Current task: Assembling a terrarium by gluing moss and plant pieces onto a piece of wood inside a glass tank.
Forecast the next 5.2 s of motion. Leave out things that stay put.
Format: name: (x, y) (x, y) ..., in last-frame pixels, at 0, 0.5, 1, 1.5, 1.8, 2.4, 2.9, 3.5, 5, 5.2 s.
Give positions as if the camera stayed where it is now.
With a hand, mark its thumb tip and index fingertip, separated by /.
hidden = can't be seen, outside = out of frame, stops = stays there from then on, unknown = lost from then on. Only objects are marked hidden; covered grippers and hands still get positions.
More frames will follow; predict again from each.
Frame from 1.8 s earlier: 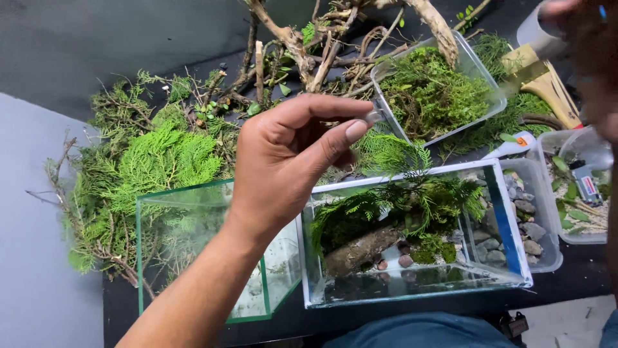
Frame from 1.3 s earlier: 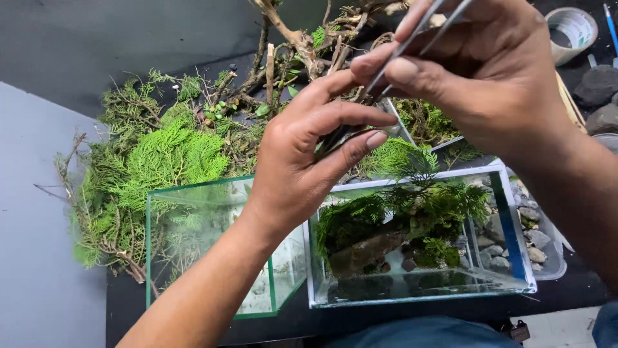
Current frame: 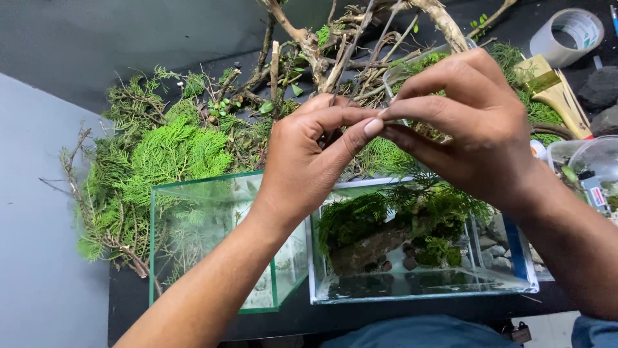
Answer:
long metal tweezers: (365, 53) (403, 101) (430, 135) (438, 138) (440, 136) (440, 133) (429, 125) (391, 156) (379, 263) (378, 260)
small translucent glue stick piece: (384, 113) (530, 43) (539, 69) (550, 80) (555, 84) (564, 84) (556, 90) (515, 121) (449, 210) (449, 207)
dark lighter with label: (595, 193) (595, 193) (595, 193) (595, 193) (595, 193) (595, 193) (595, 193) (583, 181) hidden hidden
left hand: (376, 124)/(384, 112) (377, 145)/(385, 96) (392, 168)/(408, 131) (396, 171)/(415, 138) (394, 169)/(412, 133) (390, 166)/(413, 128) (375, 156)/(402, 121) (342, 192)/(362, 153) (354, 305)/(357, 272) (354, 302)/(358, 268)
right hand: (380, 125)/(387, 110) (531, 47)/(546, 31) (560, 69)/(557, 53) (567, 85)/(571, 49) (569, 86)/(575, 46) (604, 90)/(591, 33) (597, 153)/(600, 146) (586, 194)/(593, 186) (608, 174)/(602, 144) outside/(588, 159)

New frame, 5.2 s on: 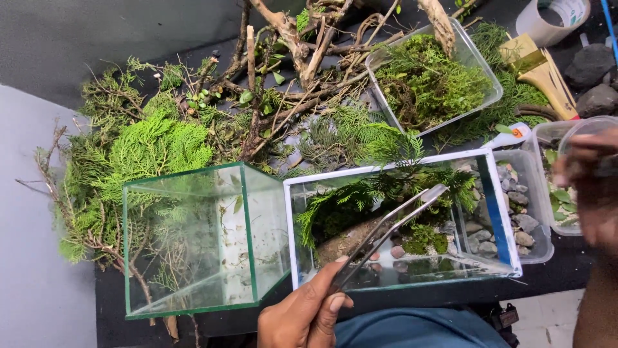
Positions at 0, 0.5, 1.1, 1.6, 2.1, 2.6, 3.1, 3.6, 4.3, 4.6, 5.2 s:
long metal tweezers: (362, 249) (360, 248) (372, 244) (372, 242) (368, 245) (371, 249) (366, 250) (363, 249) (360, 251) stops
small translucent glue stick piece: (433, 193) (433, 186) (449, 179) (451, 176) (445, 178) (448, 183) (445, 185) (443, 185) (441, 185) stops
dark lighter with label: hidden (461, 160) (457, 170) (464, 167) (466, 165) (459, 174) (454, 173) (451, 173) stops
right hand: (617, 167)/(576, 141) (481, 158)/(435, 177) (465, 151)/(445, 188) (459, 151)/(445, 186) (474, 144)/(447, 181) (447, 165)/(445, 193) (452, 149)/(436, 190) (449, 149)/(433, 191) (446, 150)/(432, 191) stops

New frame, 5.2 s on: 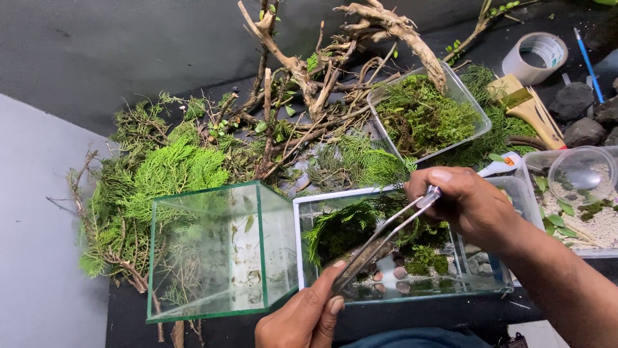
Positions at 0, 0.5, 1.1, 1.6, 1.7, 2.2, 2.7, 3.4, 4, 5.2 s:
long metal tweezers: (357, 261) (359, 263) (359, 263) (358, 264) (357, 262) (356, 263) (355, 261) (344, 276) (349, 302) (327, 276)
small translucent glue stick piece: (428, 199) (430, 200) (428, 200) (429, 201) (428, 199) (428, 199) (424, 198) (419, 218) (436, 259) hidden
dark lighter with label: (433, 191) (432, 191) (432, 191) (431, 192) (431, 191) (432, 189) (431, 190) (578, 134) (590, 153) (595, 178)
left hand: (337, 297)/(340, 261) (338, 299)/(342, 264) (337, 299)/(340, 263) (337, 299)/(342, 265) (337, 298)/(341, 263) (337, 298)/(340, 262) (335, 297)/(338, 262) (322, 318)/(328, 283) (325, 329)/(343, 311) (287, 323)/(312, 268)
right hand: (432, 174)/(423, 210) (431, 175)/(425, 214) (431, 176)/(426, 214) (430, 176)/(428, 214) (429, 177)/(429, 214) (432, 174)/(430, 213) (432, 175)/(425, 212) (607, 131)/(576, 116) (608, 151)/(586, 133) (584, 181)/(589, 167)

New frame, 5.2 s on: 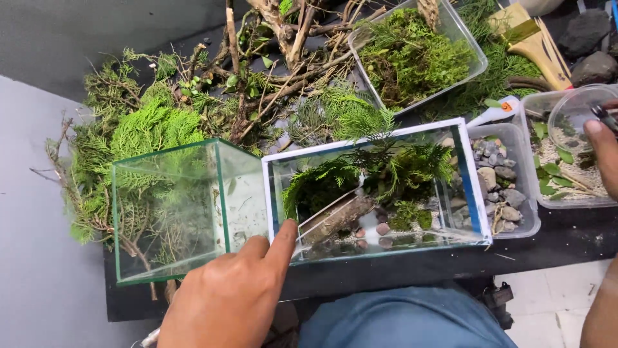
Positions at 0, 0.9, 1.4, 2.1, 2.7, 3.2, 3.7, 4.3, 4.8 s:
long metal tweezers: (301, 232) (307, 232) (312, 233) (326, 231) (326, 232) (328, 234) (328, 236) (326, 249) (306, 248)
dark lighter with label: (604, 118) (529, 87) hidden hidden hidden hidden hidden hidden hidden
left hand: (261, 279)/(286, 225) (268, 271)/(291, 226) (278, 273)/(301, 228) (295, 262)/(310, 237) (296, 264)/(310, 235) (295, 266)/(312, 250) (296, 270)/(314, 236) (297, 288)/(311, 243) (268, 296)/(290, 244)
right hand: (591, 122)/(599, 107) (526, 89)/(528, 77) (495, 101)/(499, 93) (491, 96)/(491, 90) (489, 99)/(488, 94) (489, 98)/(488, 93) (487, 101)/(489, 96) (498, 82)/(497, 69) (486, 137)/(466, 124)

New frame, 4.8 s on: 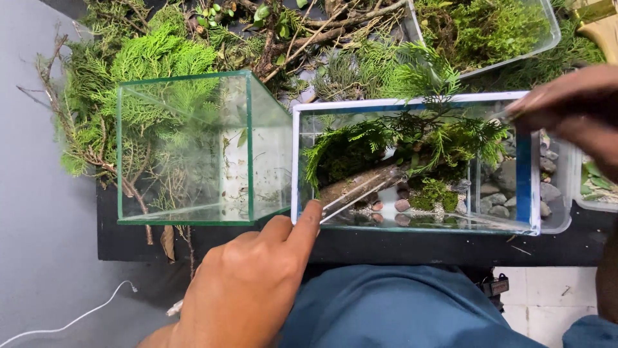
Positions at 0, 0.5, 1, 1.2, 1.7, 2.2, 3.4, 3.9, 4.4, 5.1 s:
right hand: (544, 120)/(526, 102) (421, 178)/(404, 175) (423, 164)/(412, 164) (430, 169)/(414, 171) (421, 183)/(411, 180) (418, 179)/(415, 179) (413, 183)/(413, 181) (411, 180)/(411, 181) (421, 177)/(402, 171) (419, 177)/(408, 176)

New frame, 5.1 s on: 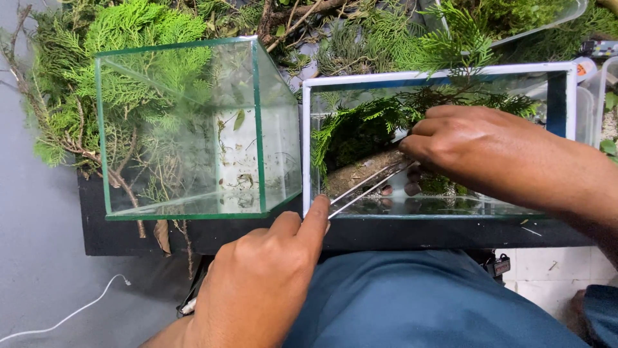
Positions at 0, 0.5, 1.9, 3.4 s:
right hand: (436, 161)/(423, 159) (433, 166)/(405, 148) (430, 162)/(434, 169) (429, 173)/(432, 172)

